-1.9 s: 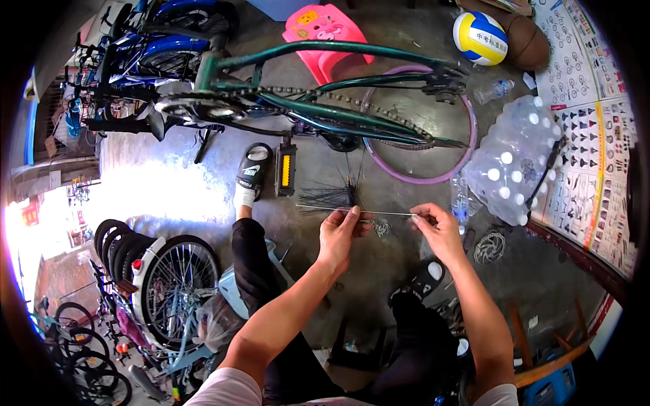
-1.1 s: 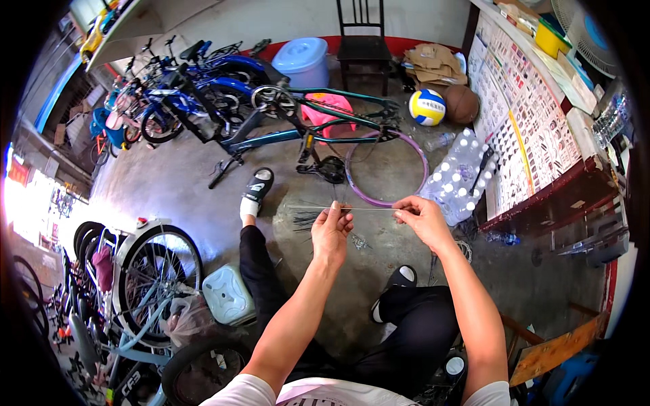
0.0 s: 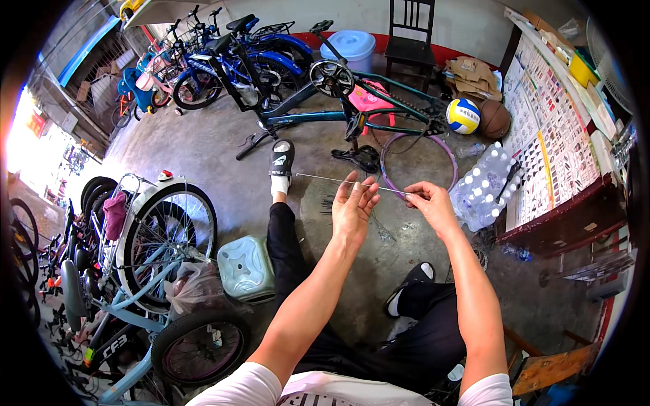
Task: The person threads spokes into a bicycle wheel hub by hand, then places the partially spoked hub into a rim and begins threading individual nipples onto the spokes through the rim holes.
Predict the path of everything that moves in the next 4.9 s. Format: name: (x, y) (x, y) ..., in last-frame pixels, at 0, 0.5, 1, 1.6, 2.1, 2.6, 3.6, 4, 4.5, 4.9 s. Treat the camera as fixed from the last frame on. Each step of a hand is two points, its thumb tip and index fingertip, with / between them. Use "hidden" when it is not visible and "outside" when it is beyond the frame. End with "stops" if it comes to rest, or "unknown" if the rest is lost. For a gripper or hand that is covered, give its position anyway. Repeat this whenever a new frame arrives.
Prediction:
silver bicycle spoke: (353, 184) (351, 217) (336, 250) (335, 243) (331, 245) (334, 223) (356, 219) stops
left hand: (357, 182)/(358, 183) (345, 217)/(345, 221) (346, 250)/(347, 252) (346, 244)/(346, 246) (343, 244)/(343, 247) (343, 223)/(343, 225) (372, 218)/(372, 218) (371, 217)/(372, 219) (374, 215)/(375, 217) (377, 215)/(377, 216)
right hand: (409, 195)/(406, 191) (427, 217)/(428, 213) (417, 243)/(419, 241) (402, 236)/(404, 231) (390, 235)/(392, 232) (402, 208)/(401, 204) (440, 222)/(438, 212) (445, 215)/(446, 205) (448, 219)/(448, 213) (445, 221)/(445, 216)

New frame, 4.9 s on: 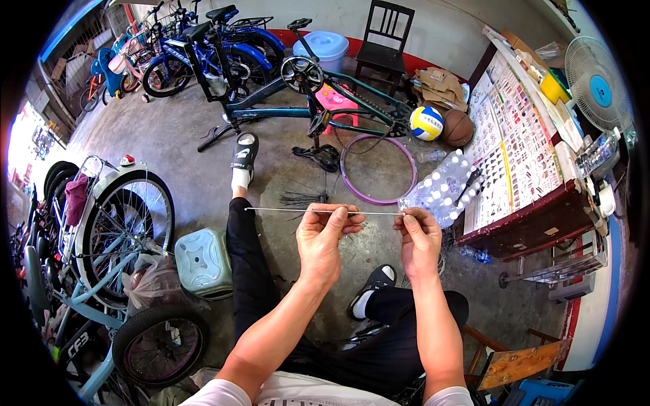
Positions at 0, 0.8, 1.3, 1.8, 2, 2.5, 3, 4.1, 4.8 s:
silver bicycle spoke: (323, 211) (321, 217) (318, 218) (317, 214) (317, 215) (314, 216) (334, 222) (351, 243) (346, 242)
small metal spoke nipple: (402, 214) (401, 217) (399, 222) (393, 221) (388, 224) (382, 227) (379, 220) hidden hidden
left hand: (341, 208)/(340, 210) (341, 214)/(340, 213) (339, 215)/(338, 215) (328, 211)/(327, 214) (327, 211)/(326, 214) (323, 211)/(323, 214) (325, 217)/(331, 222) (355, 242)/(354, 240) (347, 236)/(348, 232)
right hand: (408, 218)/(407, 212) (405, 217)/(402, 217) (404, 216)/(401, 226) (404, 217)/(394, 224) (390, 225)/(394, 223) (385, 224)/(390, 231) (388, 223)/(378, 217) (358, 247)/(359, 241) (355, 251)/(357, 245)

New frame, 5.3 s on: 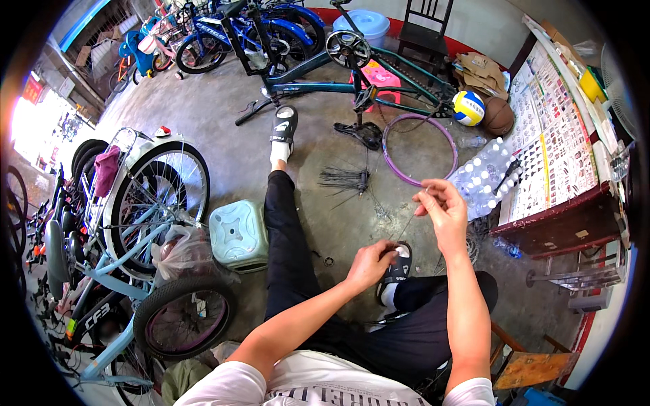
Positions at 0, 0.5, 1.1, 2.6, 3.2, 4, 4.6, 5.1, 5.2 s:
silver bicycle spoke: (407, 220) (402, 220) (413, 229) (414, 232) (402, 239) (337, 256) (341, 248) (335, 249) (335, 249)
left hand: (393, 251)/(394, 245) (382, 252)/(377, 251) (381, 275)/(385, 283) (394, 277)/(388, 279) (386, 275)/(392, 281) (336, 276)/(334, 279) (339, 269)/(336, 271) (327, 256)/(328, 258) (327, 261)/(329, 262)
right hand: (421, 196)/(420, 188) (435, 183)/(432, 185) (445, 184)/(435, 183) (443, 187)/(431, 186) (434, 174)/(423, 177) (461, 161)/(460, 161) (424, 197)/(428, 194) (430, 224)/(433, 221) (424, 230)/(428, 228)

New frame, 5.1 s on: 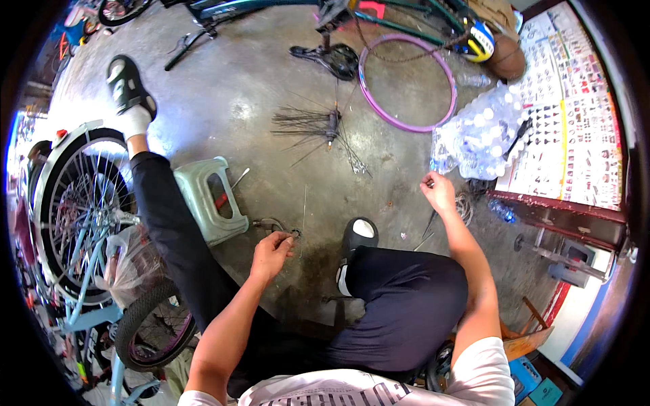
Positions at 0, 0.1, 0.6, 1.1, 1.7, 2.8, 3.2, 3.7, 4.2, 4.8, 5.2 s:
bicycle wheel with black knobby tire: (160, 327) (160, 327) (160, 327) (160, 327) (160, 327) (160, 327) (160, 327) (160, 327) (153, 325) (151, 326) (149, 340)
left hand: (291, 240)/(293, 238) (293, 244)/(295, 243) (298, 250)/(298, 250) (297, 255)/(297, 253) (299, 254)/(297, 252) (189, 321)/(187, 313) (194, 321)/(195, 315) (160, 304)/(163, 297) (162, 305)/(168, 302) (155, 320)/(156, 317) (148, 336)/(155, 336)
right hand: (422, 185)/(426, 181) (413, 188)/(417, 186) (406, 193)/(408, 190) (406, 183)/(408, 183) (414, 200)/(418, 200) (442, 108)/(441, 104) (318, 70)/(315, 69) (285, 156)/(292, 152) (275, 177)/(281, 172) (265, 192)/(270, 186) (263, 201)/(265, 194)

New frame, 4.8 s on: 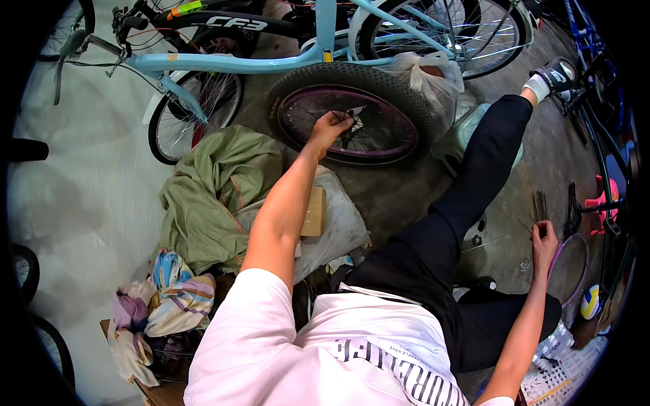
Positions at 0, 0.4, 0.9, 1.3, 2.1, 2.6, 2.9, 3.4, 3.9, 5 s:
bicycle wheel with black knobby tire: (350, 115) (348, 118) (341, 137) (367, 151) (384, 158) stops
left hand: (350, 117)/(348, 117) (339, 112)/(337, 121) (321, 119)/(324, 131) (337, 126)/(339, 136) (359, 141)/(359, 136) (357, 151)/(358, 141) (354, 166)/(352, 156) (363, 181)/(360, 178) (386, 178)/(376, 186) (390, 180)/(381, 184)

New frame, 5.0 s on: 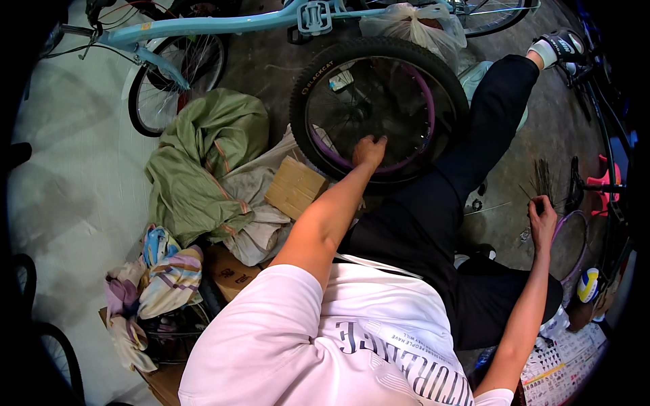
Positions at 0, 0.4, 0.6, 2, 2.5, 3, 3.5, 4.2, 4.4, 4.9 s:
left hand: (384, 137)/(375, 141) (379, 130)/(375, 133) (368, 122)/(376, 132) (358, 115)/(375, 132) (359, 115)/(376, 132) (361, 116)/(377, 132) (356, 118)/(377, 132) stops

